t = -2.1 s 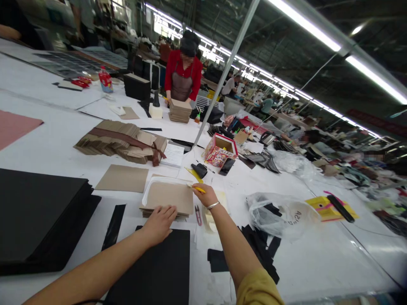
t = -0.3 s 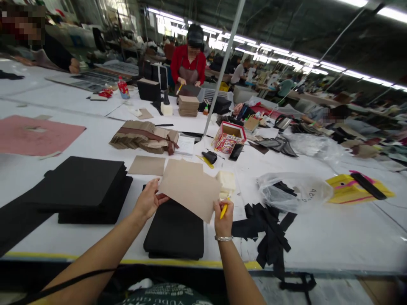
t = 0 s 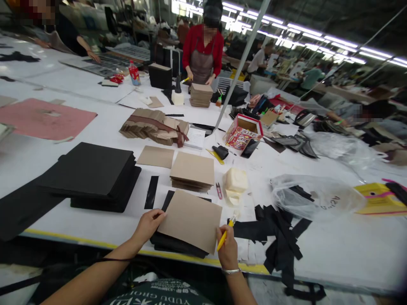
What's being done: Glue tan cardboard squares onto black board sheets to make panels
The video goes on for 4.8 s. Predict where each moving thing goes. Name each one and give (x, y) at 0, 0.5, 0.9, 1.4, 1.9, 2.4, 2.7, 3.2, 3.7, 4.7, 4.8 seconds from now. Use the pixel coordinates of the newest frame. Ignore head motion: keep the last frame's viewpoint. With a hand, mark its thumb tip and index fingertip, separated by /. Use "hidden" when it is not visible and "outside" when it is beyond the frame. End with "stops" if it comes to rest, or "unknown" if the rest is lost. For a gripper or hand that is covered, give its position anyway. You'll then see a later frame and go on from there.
yellow-handled glue brush: (225, 235) (214, 223) (214, 222) (213, 220) (214, 218) (211, 218) (210, 218) (212, 219) (212, 219) (207, 203) (198, 196)
tan cardboard square: (191, 220) (184, 216) stops
left hand: (166, 213)/(166, 218) (161, 213)/(159, 218) (163, 212)/(159, 219) (165, 212)/(160, 219) (164, 211)/(159, 217) (163, 212)/(158, 216) (163, 212)/(159, 216) (165, 212)/(158, 218) (164, 212)/(159, 217) (179, 226)/(185, 218) (179, 227)/(185, 220)
right hand: (218, 229)/(221, 230) (209, 218)/(211, 219) (210, 217)/(211, 217) (211, 217)/(211, 216) (209, 217)/(211, 216) (207, 216)/(210, 215) (207, 216)/(209, 215) (210, 218)/(211, 216) (209, 217)/(210, 216) (201, 202)/(201, 198) (197, 194)/(194, 194)

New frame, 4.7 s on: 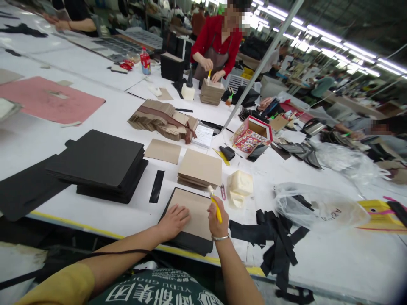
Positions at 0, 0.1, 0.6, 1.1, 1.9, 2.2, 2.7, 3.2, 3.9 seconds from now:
yellow-handled glue brush: (216, 204) (207, 197) (214, 202) (247, 239) (246, 243) (255, 245) (242, 233) (228, 213) (218, 204)
black fabric strip: (248, 233) (248, 233) (248, 233) (248, 233) (245, 233) (248, 234) (220, 230) (199, 205) (196, 196)
left hand: (185, 223)/(190, 216) (185, 225)/(190, 218) (183, 225)/(190, 218) (185, 227)/(190, 220) (185, 227)/(190, 220) (186, 227)/(191, 218) (222, 239)/(221, 241) (184, 203)/(179, 205) (180, 191)/(176, 196)
right hand: (210, 203)/(209, 198) (207, 195)/(203, 194) (212, 197)/(210, 200) (243, 234)/(243, 232) (241, 241)/(240, 238) (250, 242)/(251, 238) (228, 231)/(234, 224) (221, 208)/(224, 208) (213, 201)/(216, 200)

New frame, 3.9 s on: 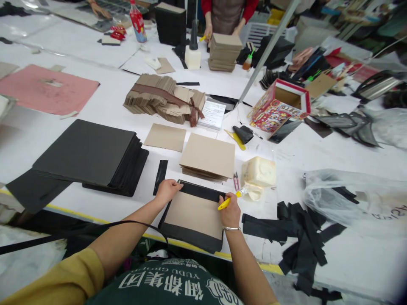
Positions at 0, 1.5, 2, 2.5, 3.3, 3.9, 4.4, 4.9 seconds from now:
yellow-handled glue brush: (228, 201) (232, 218) (220, 222) (226, 239) (281, 233) (275, 208) (280, 212) (237, 165)
black board sheet: (86, 152) (86, 152) (134, 182) (178, 209) (194, 221) stops
left hand: (183, 185)/(178, 190) (125, 181)/(121, 165) unknown
right hand: (222, 197)/(226, 195) (219, 213)/(223, 202) (214, 220)/(214, 212) (219, 233)/(223, 230) (282, 231)/(273, 223) (276, 206)/(281, 200) (277, 205)/(273, 205) (234, 162)/(232, 162)

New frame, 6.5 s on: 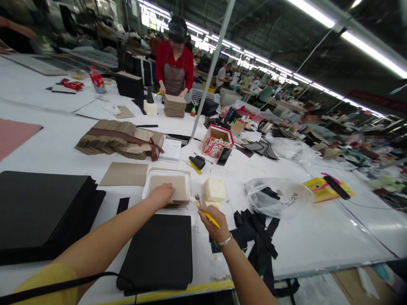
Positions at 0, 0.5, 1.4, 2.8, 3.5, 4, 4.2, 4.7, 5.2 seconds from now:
yellow-handled glue brush: (205, 213) (198, 213) (214, 238) (194, 243) (191, 240) (190, 239) (193, 240) (195, 252) (194, 250)
tan cardboard square: (167, 185) (163, 182) (172, 232) (159, 241) stops
left hand: (172, 200)/(172, 194) (162, 203)/(163, 198) (140, 231)/(140, 234) (135, 239)/(129, 249) (133, 239)/(129, 246) (132, 239)/(126, 247) (133, 240)/(125, 247) (133, 245)/(128, 249) (134, 243)/(127, 249)
right hand: (202, 213)/(199, 208) (191, 210)/(195, 210) (202, 239)/(206, 237) (189, 240)/(190, 238) (187, 238)/(189, 236) (185, 239)/(188, 236) (185, 239)/(191, 235) (191, 249)/(192, 245) (187, 249)/(191, 243)

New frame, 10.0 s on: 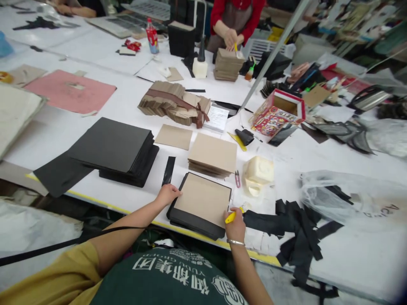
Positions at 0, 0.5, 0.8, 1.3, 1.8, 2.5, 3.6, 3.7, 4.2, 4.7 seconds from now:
yellow-handled glue brush: (233, 216) (235, 217) (235, 216) (234, 218) (217, 200) (232, 196) (269, 234) (259, 231) (268, 239) (266, 231)
black fabric strip: (262, 222) (262, 222) (262, 222) (262, 222) (262, 222) (262, 222) (262, 222) (260, 223) (264, 224) (239, 226)
left hand: (182, 192)/(179, 195) (183, 193)/(179, 195) (183, 193)/(180, 196) (184, 194)/(178, 195) (205, 204)/(209, 189) (195, 222)/(204, 208) (196, 228)/(206, 214) (196, 228)/(206, 214) (195, 228)/(206, 214) (233, 239)/(237, 222)
right hand: (227, 212)/(231, 210) (228, 212)/(231, 211) (230, 213)/(232, 211) (231, 215)/(233, 212) (212, 203)/(212, 194) (229, 192)/(226, 187) (262, 231)/(261, 226) (251, 231)/(252, 227) (263, 235)/(260, 233) (249, 225)/(256, 221)

